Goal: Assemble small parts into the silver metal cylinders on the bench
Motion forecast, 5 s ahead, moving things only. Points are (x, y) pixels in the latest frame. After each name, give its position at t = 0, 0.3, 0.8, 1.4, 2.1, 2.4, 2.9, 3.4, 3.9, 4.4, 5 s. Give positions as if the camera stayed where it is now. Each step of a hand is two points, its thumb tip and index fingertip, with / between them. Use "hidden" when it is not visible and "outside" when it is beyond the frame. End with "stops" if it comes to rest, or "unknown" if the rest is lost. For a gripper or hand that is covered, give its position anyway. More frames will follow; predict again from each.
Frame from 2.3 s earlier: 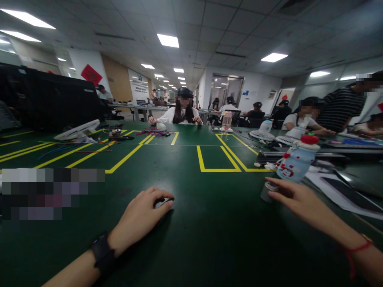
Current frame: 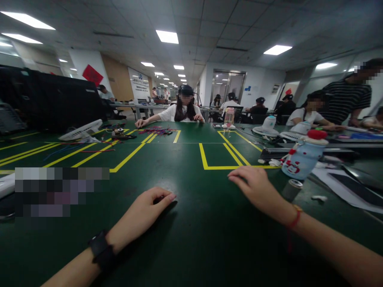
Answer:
silver metal cylinder: (291, 190) (291, 190) (291, 190) (216, 192) (208, 191) (221, 189) (291, 188) (290, 189) (290, 189) (288, 190) (204, 191)
left hand: (176, 194)/(177, 201) (178, 196)/(179, 203) (178, 197)/(179, 204) (178, 198)/(179, 203) (202, 187)/(203, 188) (201, 200)/(203, 194) (177, 194)/(178, 191) (179, 196)/(181, 196) (180, 196)/(182, 199) (180, 197)/(182, 199) (188, 189)/(190, 186)
right hand: (234, 179)/(232, 179) (294, 173)/(295, 177) (293, 178)/(295, 182) (220, 195)/(214, 177) (208, 201)/(206, 181) (224, 194)/(222, 176) (284, 190)/(292, 173) (216, 191)/(214, 191) (296, 178)/(297, 180) (286, 186)/(285, 174) (202, 203)/(203, 175)

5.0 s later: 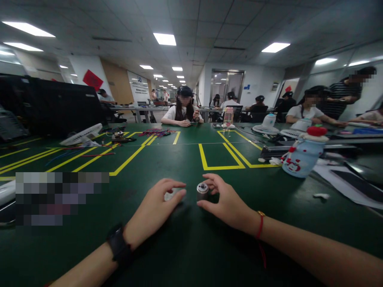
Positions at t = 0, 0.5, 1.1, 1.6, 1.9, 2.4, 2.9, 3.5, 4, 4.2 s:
silver metal cylinder: (202, 192) (210, 193) (296, 188) (295, 190) (295, 190) (295, 190) (254, 191) (205, 193) (210, 194) (226, 189)
left hand: (187, 190)/(189, 187) (199, 195)/(200, 196) (176, 196)/(179, 196) (179, 199)/(181, 201) (178, 199)/(180, 201) (179, 200)/(182, 203) (179, 200)/(182, 203) (192, 193)/(194, 190) (202, 200)/(205, 198) (197, 198)/(198, 188)
right hand: (202, 204)/(202, 175) (210, 202)/(206, 184) (293, 193)/(294, 178) (205, 206)/(202, 197) (239, 181)/(237, 181) (297, 179)/(298, 179) unknown

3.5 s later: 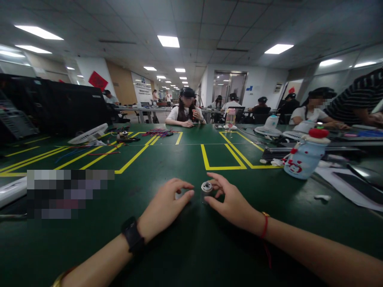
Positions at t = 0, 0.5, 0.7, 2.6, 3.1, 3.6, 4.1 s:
silver metal cylinder: (206, 191) (212, 191) (227, 187) (296, 189) (224, 188) (208, 193) (233, 187)
left hand: (194, 190)/(196, 188) (204, 198)/(206, 196) (199, 196)/(200, 186) (174, 202)/(177, 194) (175, 200)/(178, 194) (208, 181)/(211, 184) (201, 198)/(203, 193)
right hand: (207, 199)/(205, 176) (213, 198)/(210, 181) (229, 191)/(227, 176) (307, 179)/(306, 178) (230, 188)/(224, 177) (207, 203)/(207, 179) (234, 191)/(232, 175)

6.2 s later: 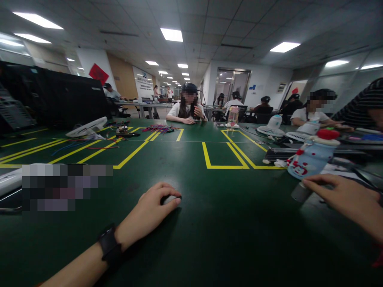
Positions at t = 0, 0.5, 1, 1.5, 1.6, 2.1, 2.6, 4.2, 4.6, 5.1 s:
silver metal cylinder: (301, 192) (301, 192) (236, 187) (210, 192) (214, 193) (273, 189) (305, 194) (305, 194) (303, 193) (209, 195)
small dark metal part: hidden hidden hidden (208, 178) (201, 187) (202, 201) (202, 201) hidden hidden (209, 187)
right hand: (307, 180)/(308, 182) (309, 183)/(310, 181) (242, 189)/(235, 171) (210, 200)/(209, 184) (213, 202)/(210, 183) (268, 193)/(269, 177) (239, 201)/(235, 186) unknown

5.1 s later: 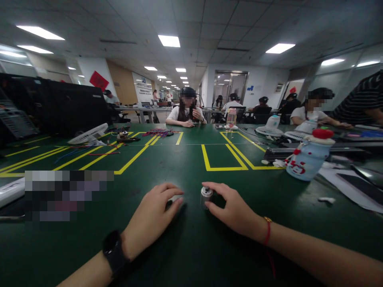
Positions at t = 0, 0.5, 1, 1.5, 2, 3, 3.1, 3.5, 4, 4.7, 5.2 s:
silver metal cylinder: (206, 197) (212, 196) (294, 190) (295, 191) (295, 191) (294, 191) (276, 187) (204, 195) (216, 194) (302, 191) (302, 191)
small dark metal part: (206, 189) (201, 197) (200, 203) (200, 203) hidden hidden hidden (205, 188) (198, 196) (200, 203) hidden
left hand: (185, 198)/(188, 194) (200, 196)/(201, 197) (178, 198)/(182, 191) (178, 200)/(183, 198) (179, 202)/(182, 202) (177, 202)/(181, 203) (177, 202)/(181, 203) (188, 192)/(191, 190) (198, 195)/(200, 196) (177, 198)/(180, 197) (176, 200)/(179, 199)
right hand: (207, 205)/(202, 183) (213, 205)/(209, 186) (290, 192)/(292, 179) (210, 209)/(207, 196) (294, 175)/(295, 175) (294, 191)/(291, 177) (280, 190)/(276, 176) (204, 203)/(200, 180) (215, 202)/(215, 185) (289, 190)/(300, 176) (219, 193)/(218, 196)

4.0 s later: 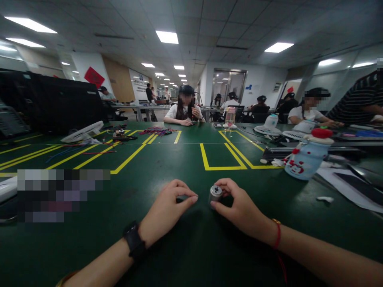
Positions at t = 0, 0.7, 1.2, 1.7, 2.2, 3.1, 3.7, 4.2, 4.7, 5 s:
silver metal cylinder: (215, 195) (302, 191) (302, 191) (302, 191) (302, 191) (205, 199) (208, 196) (269, 183) (310, 192) (310, 192)
small dark metal part: (197, 197) (199, 204) hidden hidden hidden (206, 190) (200, 187) (198, 203) (198, 203) hidden
left hand: (197, 196)/(199, 197) (175, 200)/(178, 198) (174, 201)/(178, 200) (176, 203)/(179, 200) (176, 203)/(179, 201) (175, 204)/(179, 202) (200, 189)/(203, 189) (184, 201)/(186, 189) (176, 202)/(181, 198) (175, 205)/(180, 199)
right hand: (215, 204)/(214, 186) (289, 191)/(300, 175) (219, 194)/(217, 196) (311, 182)/(312, 181) (312, 183)/(314, 182) (209, 203)/(202, 186) (209, 207)/(206, 186) (267, 188)/(268, 174) (266, 192)/(269, 173) (199, 206)/(196, 202)

